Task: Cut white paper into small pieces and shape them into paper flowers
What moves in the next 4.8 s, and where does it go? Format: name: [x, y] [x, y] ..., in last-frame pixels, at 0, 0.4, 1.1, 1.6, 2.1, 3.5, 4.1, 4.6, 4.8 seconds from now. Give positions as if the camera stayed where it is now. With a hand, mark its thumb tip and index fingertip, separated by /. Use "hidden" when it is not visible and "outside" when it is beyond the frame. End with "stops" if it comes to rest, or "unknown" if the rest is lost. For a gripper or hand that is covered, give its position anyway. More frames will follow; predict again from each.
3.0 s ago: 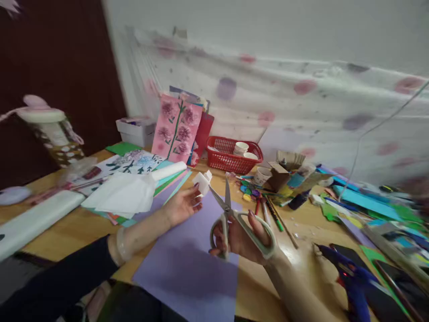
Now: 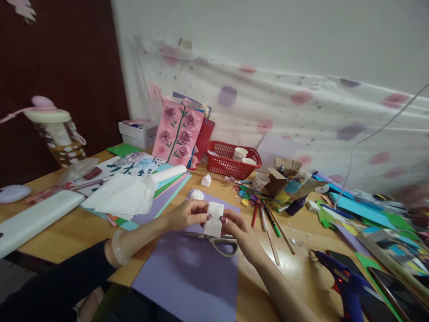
grey-handled scissors: [210, 239] [210, 239] [210, 239] [210, 239] [210, 235] [236, 214] stops
small folded white paper piece: [214, 219] [215, 218] [213, 212] [210, 197] [198, 183] [201, 188] stops
left hand: [212, 218]/[210, 222] [214, 218]/[214, 214] [208, 209]/[213, 205] [208, 202]/[207, 200] [195, 189]/[196, 186] [198, 192]/[201, 192] stops
right hand: [222, 215]/[214, 218] [221, 219]/[218, 214] [225, 218]/[218, 213] [218, 224]/[213, 211] [224, 244]/[221, 239] [248, 213]/[227, 237] [247, 214]/[224, 236] [247, 214]/[227, 236] [247, 212]/[228, 235]

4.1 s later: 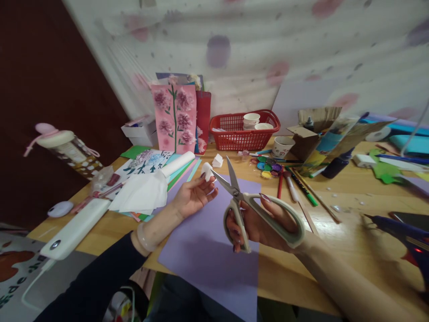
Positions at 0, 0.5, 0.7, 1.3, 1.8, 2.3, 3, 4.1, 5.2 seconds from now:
grey-handled scissors: [239, 198] [239, 197] [239, 196] [239, 197] [238, 197] [235, 197] [232, 203] [220, 221] [218, 222]
small folded white paper piece: [207, 172] [207, 170] [207, 171] [207, 171] [207, 172] [217, 181] [191, 156] [220, 162] [216, 161]
white tissue paper sheet: [145, 191] [145, 191] [145, 191] [145, 191] [145, 191] [145, 191] [145, 191] [145, 191] [155, 188]
left hand: [205, 179]/[206, 177] [204, 178]/[205, 175] [204, 177]/[205, 176] [204, 177]/[205, 175] [206, 175]/[207, 174] [217, 188]/[219, 186] [193, 163]/[195, 160] [218, 164]/[215, 161] [162, 190]/[153, 184]
right hand: [257, 193]/[235, 222] [257, 193]/[237, 222] [257, 192]/[239, 221] [259, 195]/[242, 217] [258, 194]/[242, 217] [255, 195]/[236, 216] [223, 214]/[235, 214] [230, 228]/[228, 224] [266, 228]/[260, 242]

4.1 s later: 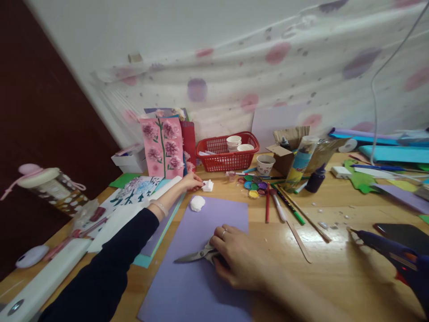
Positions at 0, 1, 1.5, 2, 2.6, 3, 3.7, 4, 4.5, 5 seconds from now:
white tissue paper sheet: [131, 217] [140, 220] [143, 222] [164, 201] [212, 213] [209, 216] [206, 218] [206, 219] [207, 214] [209, 225]
left hand: [206, 186]/[202, 184] [147, 222]/[138, 215] [142, 217]/[142, 219] [165, 188]/[169, 184] [200, 204]/[203, 201] [195, 206]/[195, 202] [193, 199]/[196, 196] [194, 201]/[196, 198] [193, 205]/[196, 192] [203, 209]/[195, 198]
right hand: [217, 261]/[215, 255] [226, 268]/[225, 284] unknown

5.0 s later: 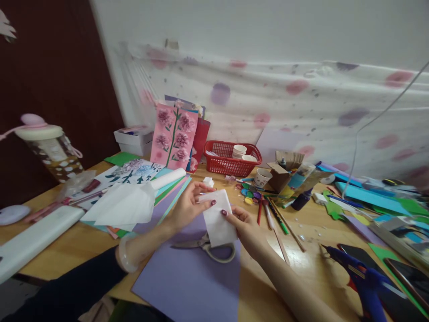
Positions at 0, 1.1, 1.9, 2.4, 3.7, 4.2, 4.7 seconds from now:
grey-handled scissors: [204, 244] [204, 244] [204, 244] [204, 244] [205, 244] [232, 206] [239, 209]
white tissue paper sheet: [219, 217] [225, 216] [229, 220] [237, 213] [204, 177] [193, 170] [203, 176]
left hand: [215, 202]/[207, 191] [222, 196]/[214, 193] [229, 196]/[223, 198] [236, 194]/[228, 193] [200, 183]/[202, 172] [191, 177]/[192, 163] [201, 185]/[201, 171]
right hand: [223, 213]/[221, 214] [239, 206]/[234, 203] [246, 203]/[239, 202] [249, 201]/[243, 207] [223, 245]/[219, 240] [233, 218]/[233, 217] [283, 207]/[233, 227]

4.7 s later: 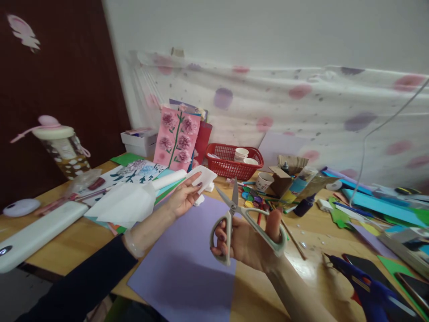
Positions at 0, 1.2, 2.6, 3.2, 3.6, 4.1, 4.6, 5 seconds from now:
white tissue paper sheet: [202, 177] [207, 181] [209, 181] [207, 179] [208, 181] [215, 190] stops
left hand: [201, 186]/[201, 172] [206, 192]/[206, 174] [210, 199]/[209, 177] [205, 197]/[205, 175] [207, 202]/[207, 180] [212, 212]/[215, 192] stops
right hand: [279, 209]/[227, 227] [273, 203]/[225, 219] [257, 203]/[232, 221] [248, 212]/[229, 226] [256, 212]/[224, 229] [255, 206]/[230, 224] [251, 204]/[229, 224] [246, 207]/[229, 224]

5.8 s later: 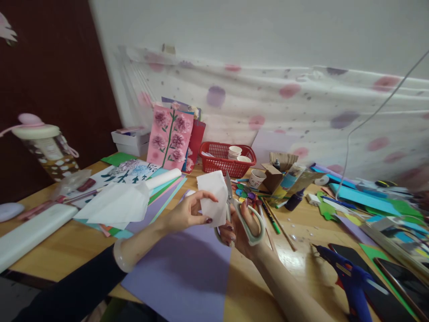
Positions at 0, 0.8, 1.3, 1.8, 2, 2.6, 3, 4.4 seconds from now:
grey-handled scissors: [232, 202] [236, 204] [208, 225] [209, 238] stops
white tissue paper sheet: [213, 197] [216, 201] [188, 184] [206, 208] [209, 217] [216, 221] [216, 219] [217, 203]
left hand: [213, 221]/[214, 202] [212, 226]/[215, 208] [192, 186]/[192, 175] [208, 209]/[214, 190] [211, 210]/[219, 195] [203, 220]/[213, 221] [202, 220]/[212, 223] [208, 202]/[206, 199]
right hand: [242, 200]/[226, 218] [242, 200]/[228, 218] [215, 231]/[218, 234] [219, 210]/[209, 211] [211, 219]/[205, 218] [219, 222]/[211, 207] [220, 218]/[211, 205] [222, 208]/[226, 202]

